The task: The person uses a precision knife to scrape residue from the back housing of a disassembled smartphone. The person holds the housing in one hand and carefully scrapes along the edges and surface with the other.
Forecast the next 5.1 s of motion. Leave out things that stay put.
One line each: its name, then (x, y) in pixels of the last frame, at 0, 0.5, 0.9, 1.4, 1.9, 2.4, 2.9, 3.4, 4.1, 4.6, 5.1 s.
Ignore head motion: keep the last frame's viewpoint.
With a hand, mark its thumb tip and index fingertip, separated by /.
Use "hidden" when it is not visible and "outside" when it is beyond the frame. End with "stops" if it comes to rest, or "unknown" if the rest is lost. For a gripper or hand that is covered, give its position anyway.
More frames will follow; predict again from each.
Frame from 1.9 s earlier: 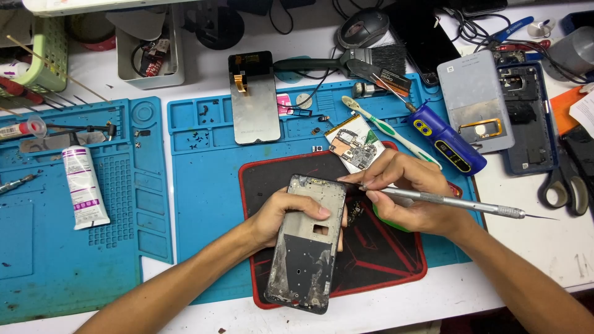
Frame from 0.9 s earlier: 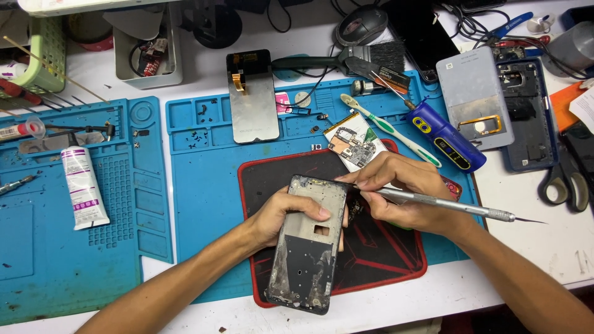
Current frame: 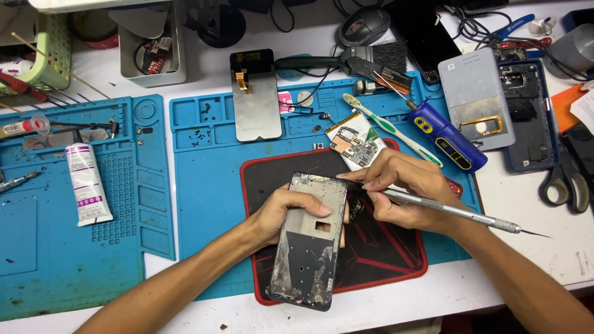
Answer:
grey and black phone housing: (308, 239) (322, 233) (325, 229) (305, 236) (310, 233) (327, 232) (306, 240) (310, 242) (331, 238) (317, 232) (313, 218)
silver precision knife: (445, 209) (422, 223) (403, 229) (421, 218) (436, 212) (408, 230) (428, 212) (440, 202) (401, 222) (424, 219) (412, 225)
left hand: (337, 216)/(340, 202) (346, 206)/(338, 191) (338, 197)/(338, 190) (333, 212)/(342, 202) (336, 207)/(343, 194) (347, 202)/(354, 194) (335, 216)/(344, 204) (340, 222)/(348, 213) (357, 219)/(361, 199) (342, 198)/(338, 183) (335, 181)/(331, 171)
right hand: (367, 192)/(372, 191) (359, 189)/(364, 190) (350, 186)/(353, 188) (358, 192)/(355, 194) (362, 191)/(365, 189) (352, 191)/(360, 197) (358, 193)/(368, 203) (371, 180)/(371, 176) (352, 174)/(351, 176) (378, 163)/(378, 170) (360, 189)/(365, 192)

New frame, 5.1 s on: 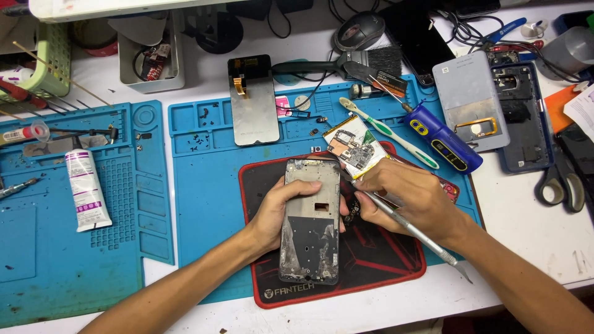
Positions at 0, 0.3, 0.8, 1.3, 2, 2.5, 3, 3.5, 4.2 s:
grey and black phone housing: (311, 220) (311, 220) (316, 221) (322, 220) (324, 218) (324, 218) (316, 219) (308, 222) (318, 232)
silver precision knife: (408, 225) (399, 227) (397, 228) (390, 226) (388, 227) (387, 225) (392, 225) (406, 216) (404, 211)
left hand: (332, 183)/(328, 174) (332, 181)/(327, 172) (334, 183)/(327, 174) (330, 181)/(325, 175) (327, 183)/(322, 180) (329, 179)/(322, 176) (325, 182)/(317, 178) (331, 182)/(325, 175) (347, 199)/(340, 187)
right hand: (356, 191)/(361, 193) (358, 190)/(362, 196) (356, 194)/(363, 202) (351, 190)/(357, 197) (349, 189)/(355, 194) (348, 190)/(355, 195) (349, 191)/(358, 200) (356, 191)/(367, 201) (346, 177)/(345, 171)

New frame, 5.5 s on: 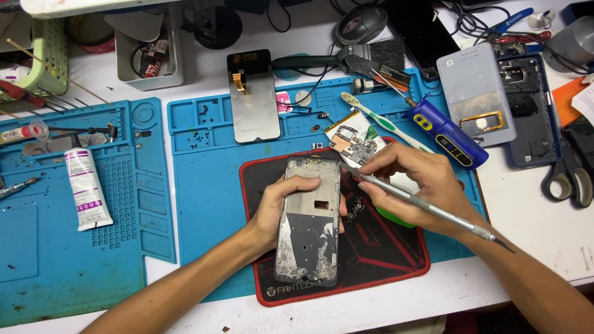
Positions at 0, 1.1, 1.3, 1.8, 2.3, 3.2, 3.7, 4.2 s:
grey and black phone housing: (309, 219) (307, 224) (310, 225) (309, 231) (308, 230) (309, 233) stops
silver precision knife: (425, 205) (426, 204) (425, 204) (422, 202) (425, 206) (412, 217) stops
left hand: (323, 183)/(332, 173) (321, 186)/(341, 178) (327, 194)/(341, 180) (335, 199)/(341, 185) (334, 198)/(340, 185) (333, 199)/(336, 188) (335, 202)/(337, 190) (332, 202)/(333, 193)
right hand: (366, 183)/(364, 171) (368, 184)/(375, 184) (364, 185)/(369, 186) (360, 186)/(361, 186) (360, 187)/(364, 186) (352, 192)/(358, 196) (351, 193)/(359, 197) (346, 193)/(357, 197)

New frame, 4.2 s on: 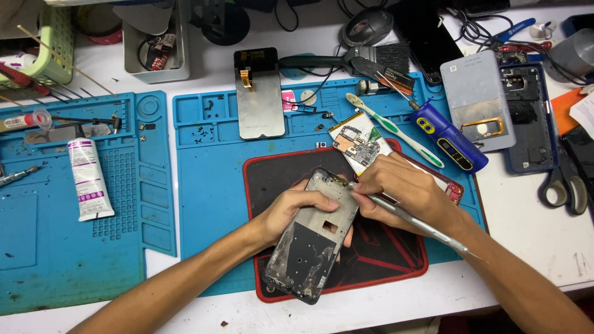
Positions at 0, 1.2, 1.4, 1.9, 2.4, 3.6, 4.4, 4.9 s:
silver precision knife: (413, 220) (409, 221) (413, 224) (427, 204) (418, 230) (409, 225) (415, 219) (420, 227)
left hand: (336, 201)/(337, 193) (345, 213)/(345, 204) (344, 213)/(344, 205) (338, 218)/(364, 234) (341, 216)/(363, 229) (344, 210)/(342, 198) (341, 213)/(338, 202) (350, 220)/(345, 204)

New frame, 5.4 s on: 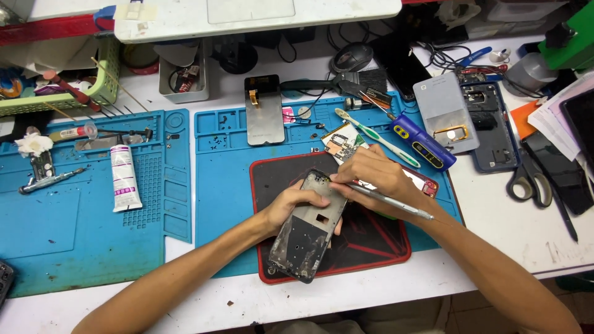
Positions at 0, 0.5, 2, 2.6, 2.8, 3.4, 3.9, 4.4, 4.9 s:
grey and black phone housing: (308, 225) (315, 204) (305, 197) (306, 202) (306, 200) (308, 202) (302, 203) stops
silver precision knife: (388, 200) (414, 186) (390, 191) (410, 169) (402, 184) (394, 194) (405, 175) (405, 177) (411, 182)
left hand: (336, 203)/(332, 194) (332, 180)/(334, 158) (323, 159)/(321, 159) (318, 166)/(316, 164) (323, 165)/(319, 163) (320, 167)/(313, 165) (319, 170)/(316, 168) (323, 175)/(321, 171) (323, 173)/(321, 171)
right hand: (333, 181)/(338, 184) (351, 169)/(353, 166) (345, 170)/(344, 174) (353, 161)/(351, 158) (356, 164)/(355, 160) (353, 170)/(354, 169) (351, 165)/(350, 162) (352, 172)/(350, 169) (361, 171)/(362, 173)

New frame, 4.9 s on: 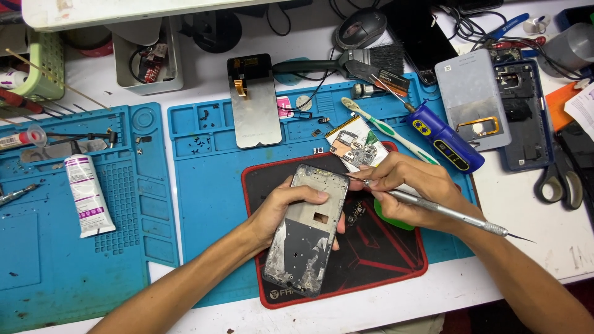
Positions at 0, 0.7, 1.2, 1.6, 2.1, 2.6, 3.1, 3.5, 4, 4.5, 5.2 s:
silver precision knife: (438, 208) (440, 211) (445, 212) (441, 216) (438, 212) (437, 212) (434, 215) (432, 217) (441, 219) (431, 219) (439, 225)
left hand: (333, 194)/(328, 184) (338, 197)/(330, 185) (336, 195)/(331, 183) (331, 193)/(325, 180) (337, 199)/(331, 186) (337, 200)/(330, 189) (335, 201)/(328, 188) (338, 202)/(332, 188) (339, 205)/(332, 190) stops
right hand: (376, 189)/(378, 192) (376, 193)/(378, 193) (378, 191)/(380, 193) (377, 193)/(378, 193) (372, 193)/(373, 194) (373, 193)/(373, 194) (369, 195)/(369, 195) (367, 197)/(368, 197) (367, 196)/(371, 199) (363, 195)/(370, 204) (363, 196)/(372, 208)

